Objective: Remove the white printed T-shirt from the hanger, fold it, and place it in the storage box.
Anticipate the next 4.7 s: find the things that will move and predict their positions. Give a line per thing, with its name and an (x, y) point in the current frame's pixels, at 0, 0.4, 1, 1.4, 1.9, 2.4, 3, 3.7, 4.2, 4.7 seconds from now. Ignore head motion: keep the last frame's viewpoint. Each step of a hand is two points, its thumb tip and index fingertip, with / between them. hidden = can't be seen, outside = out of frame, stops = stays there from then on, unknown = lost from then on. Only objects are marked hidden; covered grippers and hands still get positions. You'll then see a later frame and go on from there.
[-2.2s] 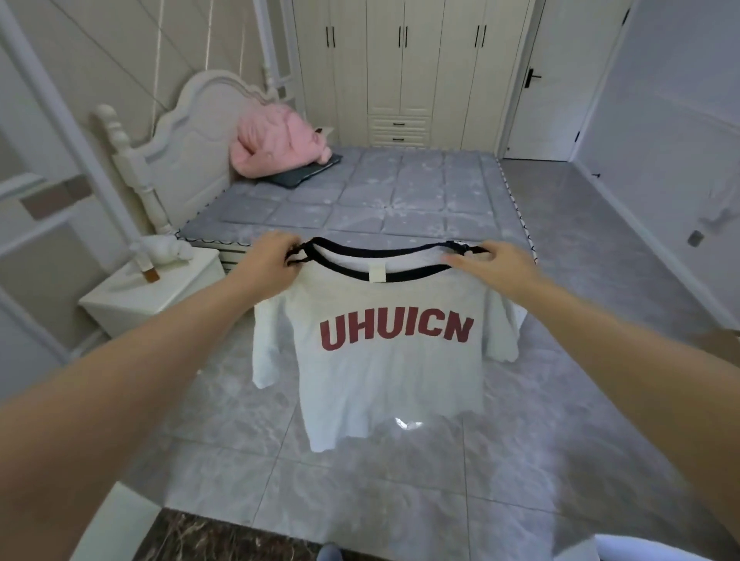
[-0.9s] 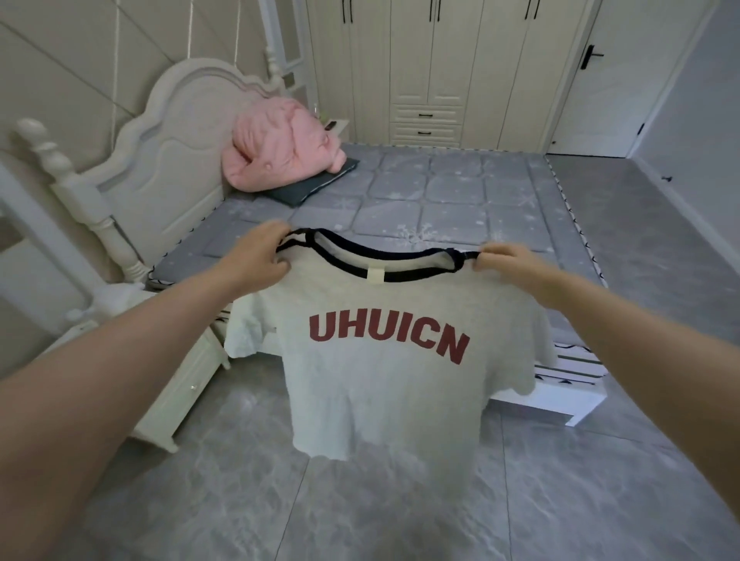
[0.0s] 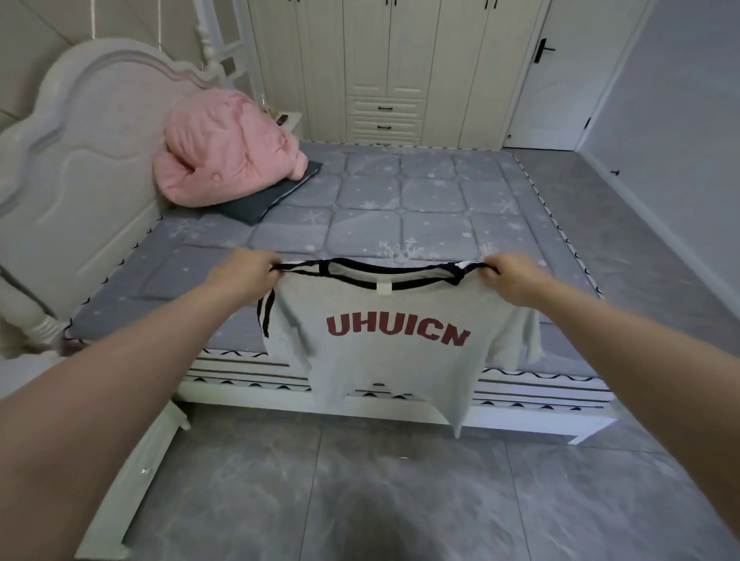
white T-shirt with red lettering: (393, 341) (391, 314) (395, 274) (380, 259) (374, 267) (378, 284) (382, 289) (379, 291) (380, 286) (379, 282)
left hand: (277, 268)/(278, 269) (304, 243)/(312, 242) (324, 215)/(333, 215) (325, 199)/(333, 201) (330, 213)/(334, 216) (352, 232)/(347, 237) (346, 237)/(341, 241) (377, 273)/(375, 262) (371, 316)/(370, 295) (347, 278)/(350, 277)
right hand: (485, 266)/(490, 281) (474, 250)/(478, 262) (459, 220)/(460, 229) (439, 203)/(442, 213) (422, 216)/(424, 223) (413, 239)/(416, 244) (411, 241)/(417, 243) (384, 271)/(389, 262) (384, 313)/(378, 300) (374, 294)/(367, 294)

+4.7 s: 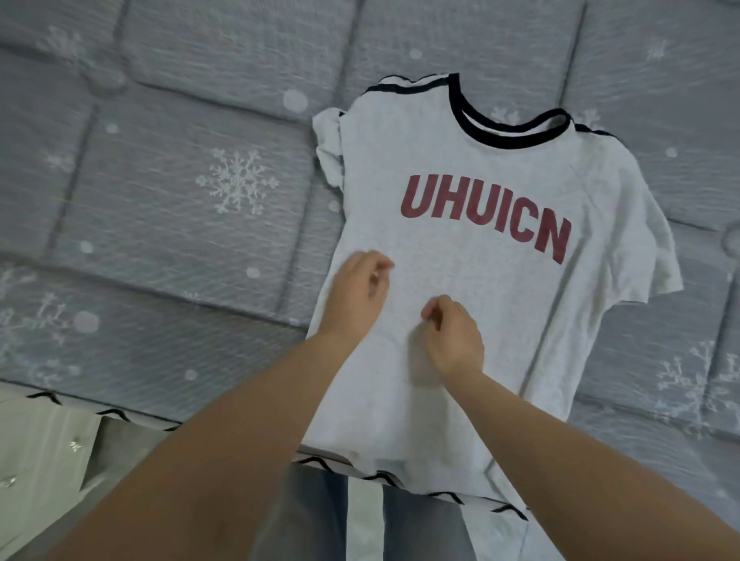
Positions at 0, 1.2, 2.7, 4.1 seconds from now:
white T-shirt with red lettering: (462, 289) (414, 260) (454, 280) (446, 267)
left hand: (380, 270)/(389, 265) (273, 148)/(266, 146) (448, 244)/(441, 223) (388, 226)/(376, 178)
right hand: (440, 324)/(425, 317) (297, 123)/(278, 72) (431, 162)/(436, 153) (410, 192)/(420, 159)

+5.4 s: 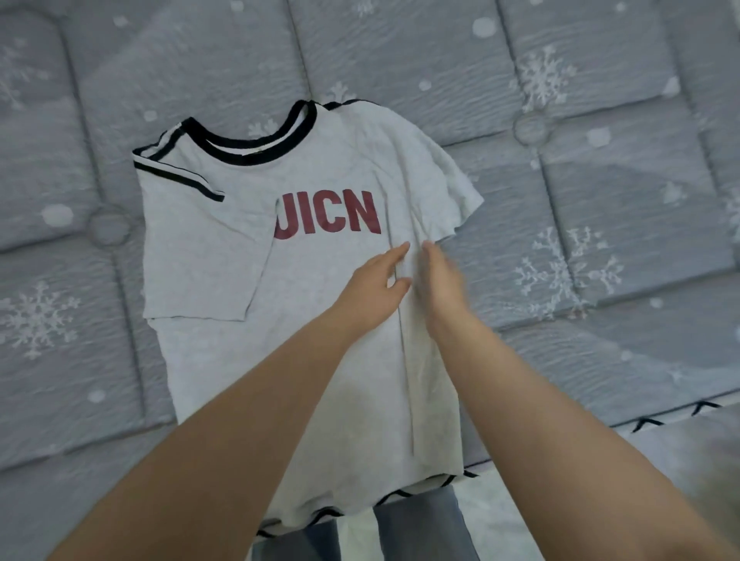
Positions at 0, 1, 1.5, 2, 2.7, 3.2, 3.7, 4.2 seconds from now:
white T-shirt with red lettering: (312, 307) (343, 277) (369, 277) (372, 261) (365, 260) (360, 258) (356, 261) (386, 274)
left hand: (406, 276)/(405, 241) (439, 148)/(436, 112) (495, 125)/(463, 131) (495, 132)/(497, 121) (498, 119)/(511, 113) (487, 115)/(496, 123) (474, 105)/(476, 100) (501, 115)/(512, 103)
right hand: (420, 243)/(415, 252) (492, 171)/(518, 158) (481, 192)/(499, 214) (505, 200)/(515, 182) (495, 199)/(495, 198) (488, 178)/(508, 157) (498, 179)/(497, 202) (513, 218)/(532, 227)

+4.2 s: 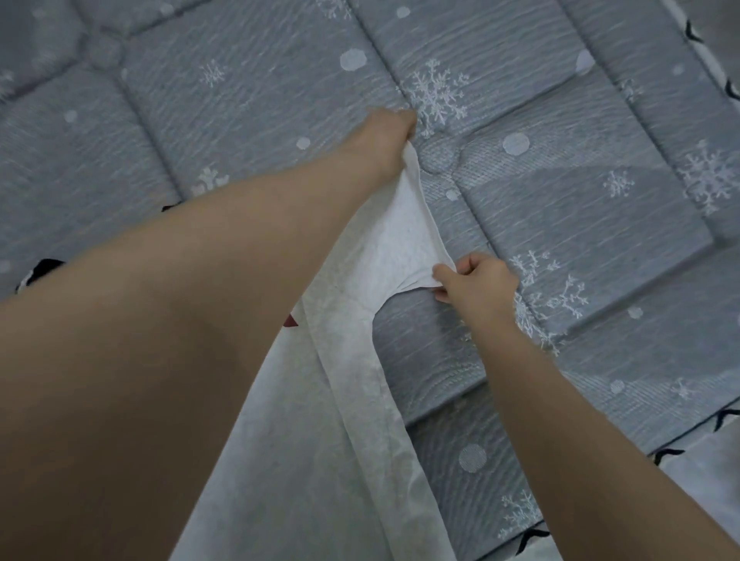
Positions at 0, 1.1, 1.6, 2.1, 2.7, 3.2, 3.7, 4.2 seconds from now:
white T-shirt with red lettering: (301, 387) (226, 414) (227, 428) (242, 421) (238, 415) (220, 437) (227, 427) (232, 422)
left hand: (393, 158)/(404, 140) (279, 173)/(285, 170) (214, 304)/(227, 297) (282, 209)/(274, 224) (310, 273)/(295, 232) (146, 324)/(148, 277) (87, 321)/(82, 285) (46, 335)/(5, 284)
right hand: (441, 270)/(460, 282) (322, 295)/(300, 275) (309, 365)/(288, 348) (315, 303)/(337, 270) (318, 336)/(328, 290) (262, 299)/(230, 248) (222, 281)/(215, 263) (243, 236)/(225, 200)

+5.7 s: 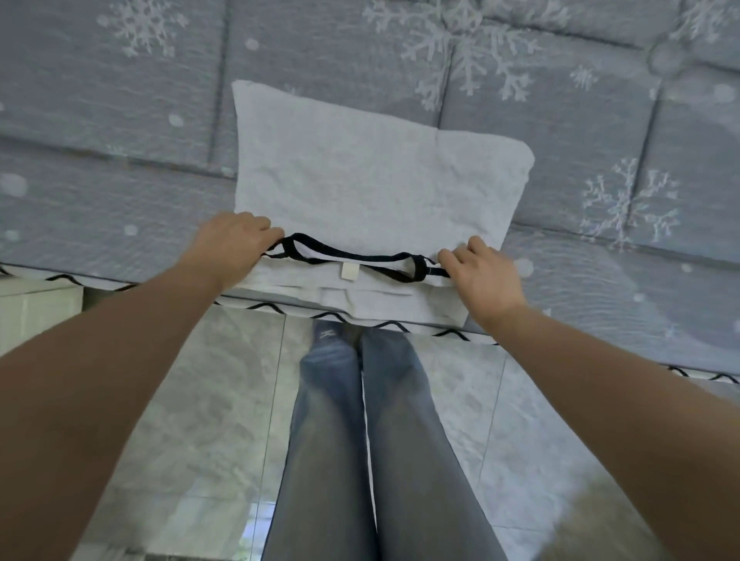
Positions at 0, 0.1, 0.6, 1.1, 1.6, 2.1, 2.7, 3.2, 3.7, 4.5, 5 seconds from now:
white T-shirt with red lettering: (376, 202) (374, 208) (369, 222) (370, 218) (369, 221) (367, 218) (361, 212) (359, 215) (330, 211) (289, 212) (285, 208)
left hand: (243, 249)/(262, 240) (237, 260)/(258, 254) (259, 315)/(259, 305) (347, 308)/(336, 306) (362, 304)/(369, 283) (457, 294)/(449, 285) (492, 294)/(455, 264) (458, 288)/(451, 266) (394, 279)/(372, 253) (232, 246)/(223, 244) (275, 234)/(239, 208)
right hand: (488, 291)/(459, 270) (485, 306)/(454, 282) (450, 323)/(436, 306) (406, 321)/(386, 318) (431, 238)/(415, 232) (482, 184)/(477, 171) (483, 180)/(491, 163) (484, 168)/(486, 166) (409, 103)/(408, 122) (251, 90)/(273, 92) (263, 203)/(238, 167)

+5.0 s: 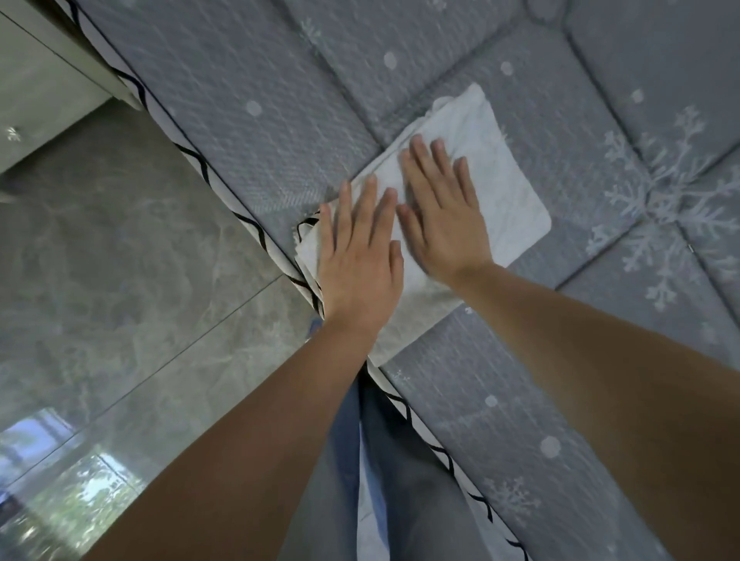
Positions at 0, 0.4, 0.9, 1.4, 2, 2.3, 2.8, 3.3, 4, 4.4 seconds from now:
white T-shirt with red lettering: (422, 226) (417, 224) (418, 221) (423, 220) (434, 285) (441, 276) (435, 254) (428, 241) stops
left hand: (392, 240)/(384, 189) (386, 242)/(373, 196) (413, 282)/(401, 233) (365, 336)/(406, 289) (306, 357)/(355, 329) (328, 324)/(353, 310) (324, 247)/(333, 242) (349, 193)/(336, 222) (351, 243)/(314, 237) (331, 229)/(313, 256)
right hand: (405, 203)/(414, 153) (439, 164)/(447, 119) (491, 209)/(517, 169) (512, 231)/(528, 235) (516, 340)/(553, 304) (542, 322)/(527, 316) (520, 250)/(529, 267) (525, 208)/(529, 236) (569, 214)/(549, 237) (537, 218)/(541, 228)

